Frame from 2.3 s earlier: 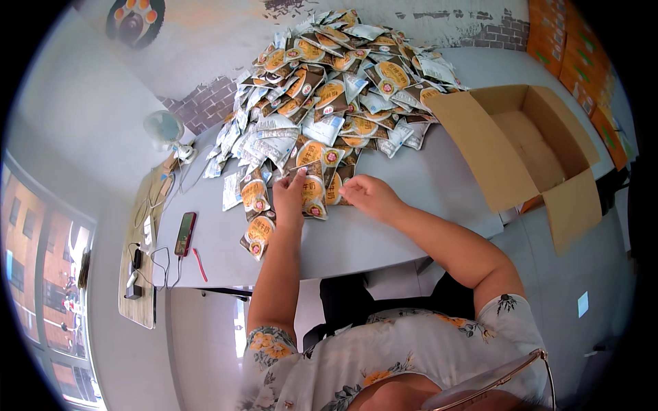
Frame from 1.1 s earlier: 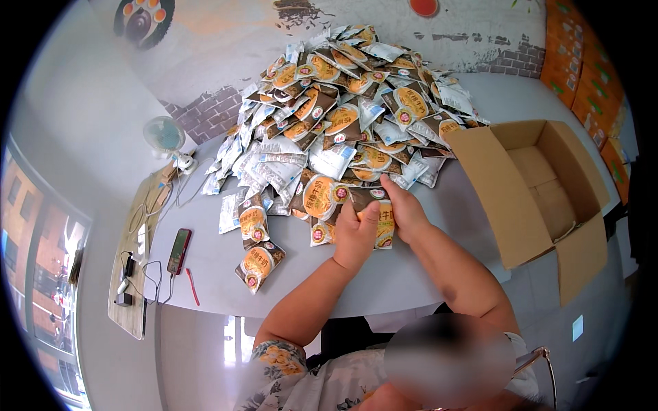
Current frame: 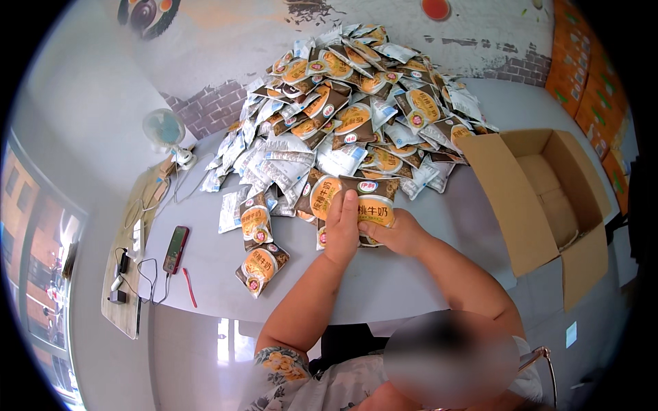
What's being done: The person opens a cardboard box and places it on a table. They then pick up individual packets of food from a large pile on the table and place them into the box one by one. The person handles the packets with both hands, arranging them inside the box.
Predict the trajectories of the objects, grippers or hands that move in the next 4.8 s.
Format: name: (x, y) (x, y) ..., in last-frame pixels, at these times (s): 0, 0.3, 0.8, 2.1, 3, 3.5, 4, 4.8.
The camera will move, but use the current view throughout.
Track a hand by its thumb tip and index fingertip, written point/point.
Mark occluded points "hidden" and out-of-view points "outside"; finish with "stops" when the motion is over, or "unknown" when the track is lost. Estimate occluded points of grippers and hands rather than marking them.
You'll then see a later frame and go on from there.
brown and white milk pouch: (368, 208) (364, 220) (364, 228) (369, 222) (406, 214) (407, 225) (356, 201) (392, 195)
left hand: (348, 192)/(358, 193) (345, 184)/(361, 188) (341, 185)/(357, 192) (351, 182)/(356, 193) (409, 217)/(394, 219) (399, 206)/(389, 209) (320, 185)/(336, 181) (377, 196)/(380, 185)
right hand: (362, 226)/(360, 220) (359, 239)/(361, 232) (357, 247)/(360, 247) (378, 213)/(391, 214) (414, 179)/(422, 198) (413, 180)/(412, 197) (390, 197)/(382, 207) (421, 176)/(403, 177)

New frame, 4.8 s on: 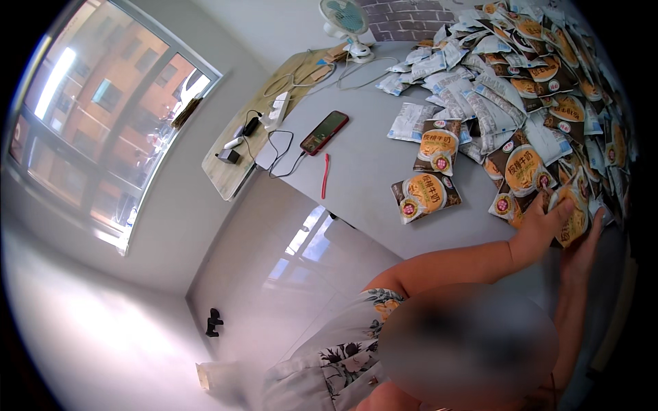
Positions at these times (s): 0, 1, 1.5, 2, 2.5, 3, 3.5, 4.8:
brown and white milk pouch: (570, 209) (553, 208) (550, 212) (559, 212) (564, 204) (553, 215) (574, 202) (554, 235)
left hand: (571, 203)/(569, 192) (542, 192)/(546, 188) (544, 202)/(547, 192) (553, 204)/(554, 187) (560, 206)/(560, 188) (554, 208)/(548, 188) (550, 188)/(541, 171) (557, 201)/(559, 205)
right hand: (594, 210)/(579, 197) (566, 198)/(562, 188) (563, 206)/(558, 195) (571, 210)/(566, 197) (583, 208)/(572, 198) (559, 215)/(554, 202) (571, 212)/(583, 194) (567, 220)/(561, 220)

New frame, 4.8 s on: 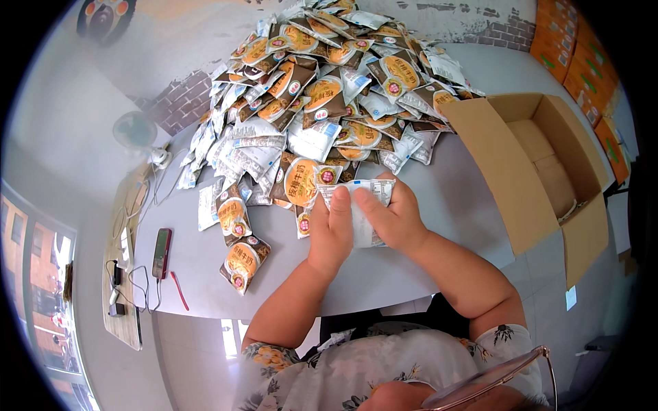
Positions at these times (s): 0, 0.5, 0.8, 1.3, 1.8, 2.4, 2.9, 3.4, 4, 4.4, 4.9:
brown and white milk pouch: (360, 213) (358, 208) (364, 211) (350, 196) (355, 210) (356, 215) (359, 216) (342, 210) (368, 215) (367, 215) (333, 196)
left hand: (336, 188)/(351, 184) (338, 185)/(349, 180) (349, 193)/(360, 186) (328, 179)/(337, 171) (324, 178)/(337, 181) (324, 176)/(339, 182) (381, 222)/(363, 188) (334, 174)/(328, 187) (357, 189)/(354, 203) (344, 180)/(352, 188) (287, 173)/(314, 165)
right hand: (360, 193)/(361, 194) (367, 171)/(360, 186) (379, 164)/(364, 182) (345, 209)/(343, 197) (347, 222)/(341, 203) (348, 227)/(341, 209) (348, 239)/(347, 222) (358, 223)/(353, 209) (378, 166)/(371, 188) (378, 165)/(369, 187) (344, 214)/(349, 214)

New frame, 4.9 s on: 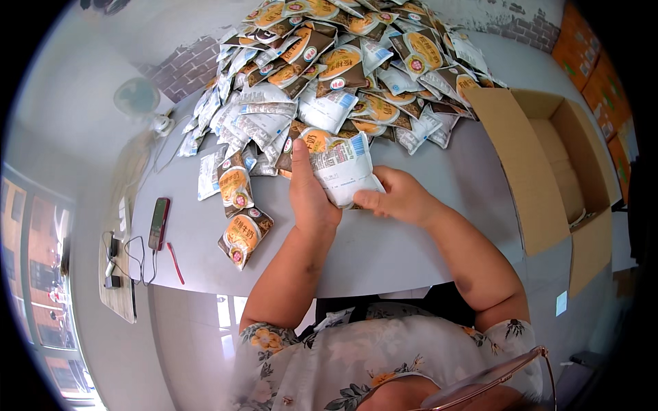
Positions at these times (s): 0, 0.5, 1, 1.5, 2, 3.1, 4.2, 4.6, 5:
brown and white milk pouch: (344, 172) (356, 188) (365, 186) (367, 183) (370, 147) (364, 175) (380, 173) stops
left hand: (297, 143)/(326, 137) (304, 151)/(328, 162) (328, 147)/(342, 147) (320, 146)/(341, 141) (342, 149)/(352, 134) (338, 146)/(353, 152) (362, 149)/(377, 152) (360, 150)/(377, 157) (355, 150)/(373, 154)
right hand: (356, 191)/(360, 192) (360, 222)/(345, 200) (357, 207)/(347, 185) (358, 196)/(352, 175) (380, 165)/(369, 151) (367, 177)/(361, 168) (380, 163)/(371, 153) stops

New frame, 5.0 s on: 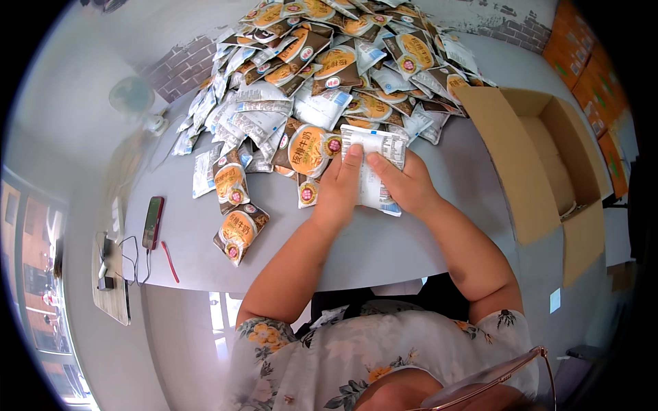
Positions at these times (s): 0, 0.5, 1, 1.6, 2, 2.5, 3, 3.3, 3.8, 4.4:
brown and white milk pouch: (372, 167) (373, 168) (364, 161) (421, 169) (573, 157) (545, 180) (548, 186) (550, 190) (554, 197) (554, 197)
brown and white milk pouch: (308, 149) (308, 149) (308, 149) (308, 149) (308, 149) (308, 149) (308, 149) (308, 149) (308, 149) (320, 161)
left hand: (351, 145)/(367, 150) (343, 147)/(364, 151) (337, 142)/(355, 149) (350, 153)/(371, 149) (383, 176)/(391, 173) (392, 186)/(395, 182) (392, 185)/(395, 182) (393, 188)/(394, 185) (275, 134)/(280, 130) (271, 138)/(272, 135)
right hand: (373, 158)/(363, 148) (380, 153)/(364, 150) (362, 173)/(356, 154) (415, 171)/(414, 150) (566, 163)/(569, 149) (535, 176)/(533, 175) (528, 177)/(529, 172) (530, 173)/(536, 167) (388, 174)/(392, 167) (339, 157)/(340, 162)

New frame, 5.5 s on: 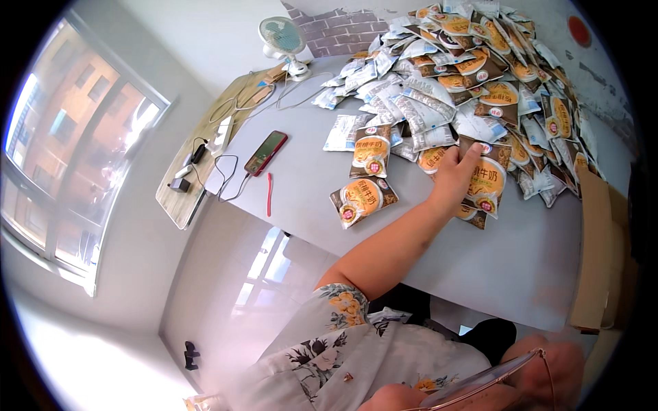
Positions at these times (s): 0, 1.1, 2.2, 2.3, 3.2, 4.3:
brown and white milk pouch: (481, 177) (485, 182) (496, 204) stops
left hand: (476, 144)/(476, 156) (478, 145)/(482, 162) (503, 174)/(502, 178) (505, 176)/(501, 181) (503, 176)/(497, 186) (489, 162)/(491, 171)

